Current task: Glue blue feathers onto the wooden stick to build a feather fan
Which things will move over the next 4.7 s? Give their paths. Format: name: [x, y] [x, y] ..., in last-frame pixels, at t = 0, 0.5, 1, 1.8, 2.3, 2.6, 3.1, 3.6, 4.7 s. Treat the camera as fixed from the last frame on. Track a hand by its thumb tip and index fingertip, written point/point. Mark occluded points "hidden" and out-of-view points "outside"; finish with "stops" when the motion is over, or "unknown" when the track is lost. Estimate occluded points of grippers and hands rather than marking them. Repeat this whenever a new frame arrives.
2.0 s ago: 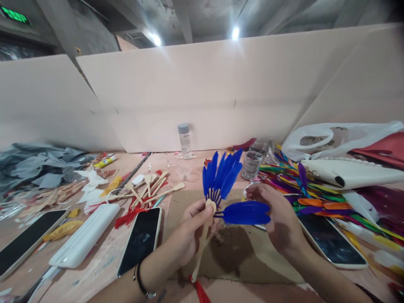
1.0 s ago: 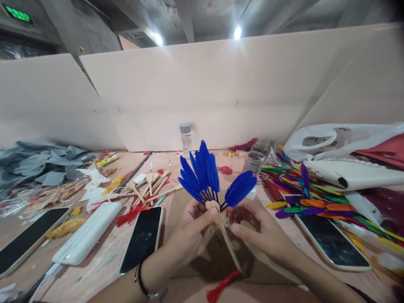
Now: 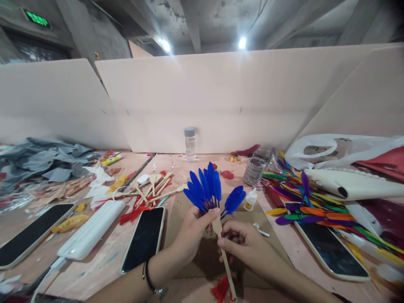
blue feather fan with wooden handle: [213, 207] [224, 218] [229, 223] [226, 218] [226, 217] [226, 217] [226, 218] [227, 217] [225, 228]
left hand: [220, 208]/[217, 208] [232, 225]/[233, 220] [236, 229]/[238, 228] [237, 228]/[235, 234] [237, 228]/[233, 233] [237, 228]/[234, 232] [239, 228]/[235, 234] [239, 229]/[234, 236] [229, 248]/[229, 246]
right hand: [214, 241]/[221, 243] [240, 208]/[240, 214] [236, 216]/[237, 221] [238, 215]/[236, 214] [238, 218]/[237, 216] [238, 217]/[240, 219] [239, 216]/[242, 218] [238, 217]/[242, 219] [270, 182]/[262, 201]

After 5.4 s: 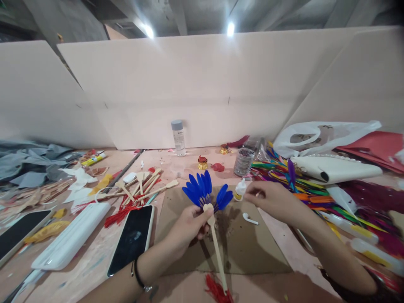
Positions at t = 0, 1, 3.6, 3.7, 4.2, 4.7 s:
left hand: [218, 208]/[210, 218] [222, 236]/[219, 218] [216, 233]/[219, 217] stops
right hand: [245, 193]/[247, 199] [248, 246]/[242, 248] [306, 182]/[298, 180] [303, 175]/[299, 175] [317, 187]/[309, 191] unknown

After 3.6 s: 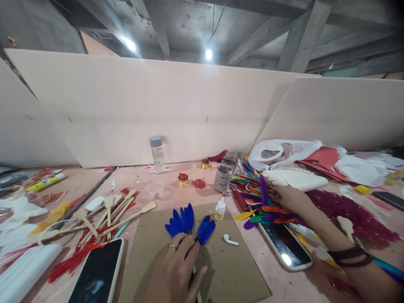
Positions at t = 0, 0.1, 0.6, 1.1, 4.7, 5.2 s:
left hand: [199, 267]/[202, 246] [199, 267]/[202, 246] [199, 266]/[202, 246] [198, 268]/[202, 246] [192, 241]/[184, 261] [192, 240]/[186, 259]
right hand: [279, 196]/[272, 194] [276, 190]/[273, 189] [288, 201]/[282, 205] unknown

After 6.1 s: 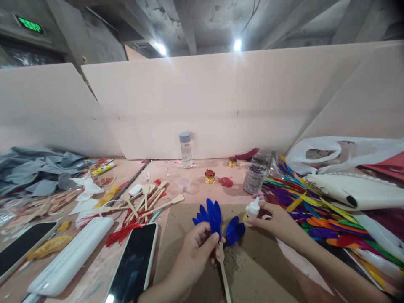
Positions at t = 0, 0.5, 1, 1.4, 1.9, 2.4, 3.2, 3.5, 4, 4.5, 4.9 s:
small white glue bottle: [252, 211] [248, 214] [254, 214] [253, 215] [257, 218] [252, 220] [250, 220] stops
single blue feather: [213, 221] [206, 224] [203, 227] [208, 228] [242, 265] [242, 256] [240, 254] [239, 253] stops
left hand: [226, 231]/[220, 240] [226, 233]/[220, 231] [224, 231]/[225, 236] [226, 237]/[225, 241] [241, 291]/[256, 292] [243, 281]/[251, 290] [239, 279]/[246, 279] [238, 276]/[247, 277] stops
right hand: [247, 218]/[248, 214] [254, 209]/[247, 217] [260, 213]/[257, 217] [258, 213]/[252, 216] [254, 215]/[258, 222] [257, 216]/[261, 227] stops

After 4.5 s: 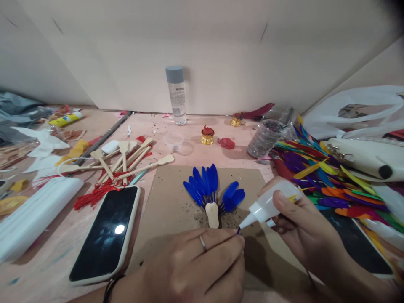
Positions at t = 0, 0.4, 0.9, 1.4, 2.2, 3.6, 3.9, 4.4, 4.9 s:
small white glue bottle: [272, 202] [272, 202] [273, 203] [273, 203] [273, 202] [280, 191] [261, 180] [257, 173] [265, 177]
single blue feather: [239, 231] [238, 231] [238, 231] [238, 231] [238, 232] [243, 266] [209, 250] [186, 182] [185, 186]
left hand: [238, 266]/[245, 261] [239, 269]/[246, 264] [238, 271]/[246, 264] [235, 264]/[245, 261] [233, 263]/[244, 263] [232, 272]/[249, 262] [222, 233]/[237, 231] [207, 185]/[199, 190] [199, 194]/[199, 192]
right hand: [271, 191]/[275, 204] [269, 190]/[274, 204] [268, 191]/[272, 203] [268, 191]/[273, 204] [269, 190]/[274, 204] [279, 184]/[275, 192] [260, 189]/[266, 178] [251, 178]/[260, 165] [274, 189]/[291, 180]

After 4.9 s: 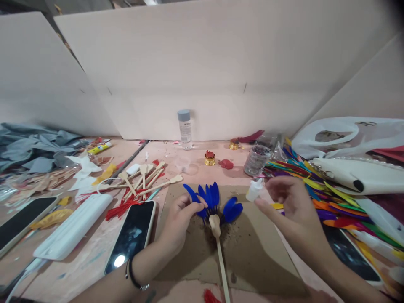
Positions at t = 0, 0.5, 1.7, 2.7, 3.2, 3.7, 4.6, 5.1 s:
blue feather fan with wooden handle: [214, 215] [216, 211] [224, 191] [223, 192] [222, 193] [223, 192] [225, 197] [226, 198]
single blue feather: [194, 197] [180, 189] [182, 211] [184, 211] [186, 210] [187, 208] [191, 204] [191, 207]
left hand: [204, 204]/[205, 202] [197, 189]/[188, 202] [199, 207]/[198, 231] [203, 208]/[201, 232] [205, 208]/[204, 231] [207, 206]/[204, 228] [212, 209]/[206, 221] [216, 214]/[213, 218]
right hand: [256, 197]/[268, 191] [224, 238]/[223, 242] [232, 222]/[234, 232] [233, 224]/[232, 232] [232, 226]/[230, 235] [232, 227]/[229, 235] [228, 232]/[229, 243] [226, 233]/[229, 245]

